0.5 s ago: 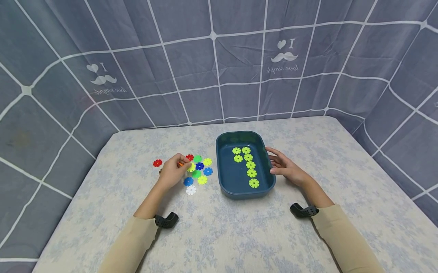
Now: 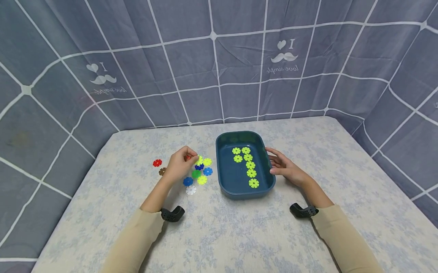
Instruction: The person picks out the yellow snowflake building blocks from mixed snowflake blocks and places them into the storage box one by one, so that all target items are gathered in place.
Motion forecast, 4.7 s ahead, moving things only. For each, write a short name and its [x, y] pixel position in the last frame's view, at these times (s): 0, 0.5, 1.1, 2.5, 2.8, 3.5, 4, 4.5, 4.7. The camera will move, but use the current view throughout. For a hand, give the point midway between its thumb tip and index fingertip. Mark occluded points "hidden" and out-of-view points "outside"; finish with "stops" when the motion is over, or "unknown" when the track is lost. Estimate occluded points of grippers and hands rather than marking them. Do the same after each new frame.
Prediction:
yellow snowflake block: [199, 160] [207, 156] [217, 152] [238, 158] [239, 162] [241, 166] stops
left hand: [195, 157] [203, 153] [212, 149] [236, 154] [238, 158] [241, 164] [239, 165] stops

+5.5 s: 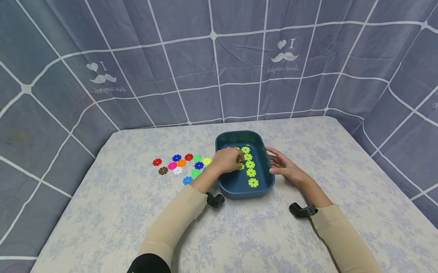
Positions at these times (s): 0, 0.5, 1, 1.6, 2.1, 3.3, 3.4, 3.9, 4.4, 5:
left hand: [241, 164] [240, 157] [228, 144] [210, 143] [205, 147] [207, 160] [207, 160] [208, 160] [207, 159] [204, 155]

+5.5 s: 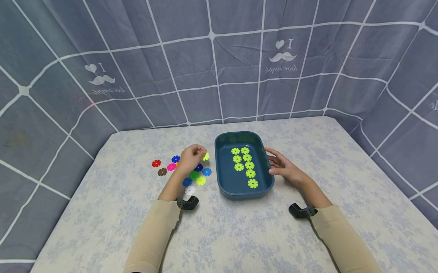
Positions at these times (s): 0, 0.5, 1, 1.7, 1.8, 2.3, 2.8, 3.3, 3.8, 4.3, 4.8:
yellow snowflake block: [205, 156] [208, 153] [214, 154] [226, 161] [228, 163] [237, 169] [241, 172] stops
left hand: [203, 152] [205, 149] [213, 149] [226, 157] [229, 158] [237, 165] [241, 169] [242, 170] [240, 173] stops

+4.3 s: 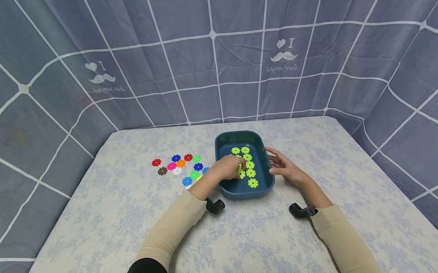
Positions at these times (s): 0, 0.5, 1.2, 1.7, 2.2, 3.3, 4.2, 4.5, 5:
left hand: [240, 175] [240, 176] [242, 175] [245, 167] [241, 162] [215, 160] [200, 174] [199, 179] [200, 181]

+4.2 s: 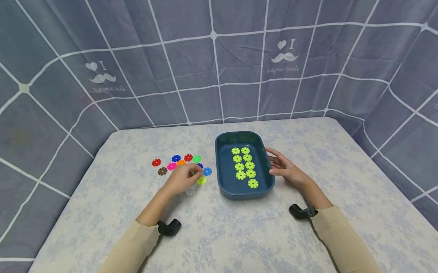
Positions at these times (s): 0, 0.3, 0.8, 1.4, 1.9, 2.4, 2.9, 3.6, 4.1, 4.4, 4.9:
yellow snowflake block: [201, 180] [201, 180] [202, 180] [201, 179] [200, 179] [201, 178] [198, 174] [215, 162] [226, 161] [230, 162] [236, 167]
left hand: [201, 175] [199, 179] [200, 182] [199, 182] [198, 183] [196, 180] [193, 176] [212, 161] [223, 159] [226, 161] [234, 167]

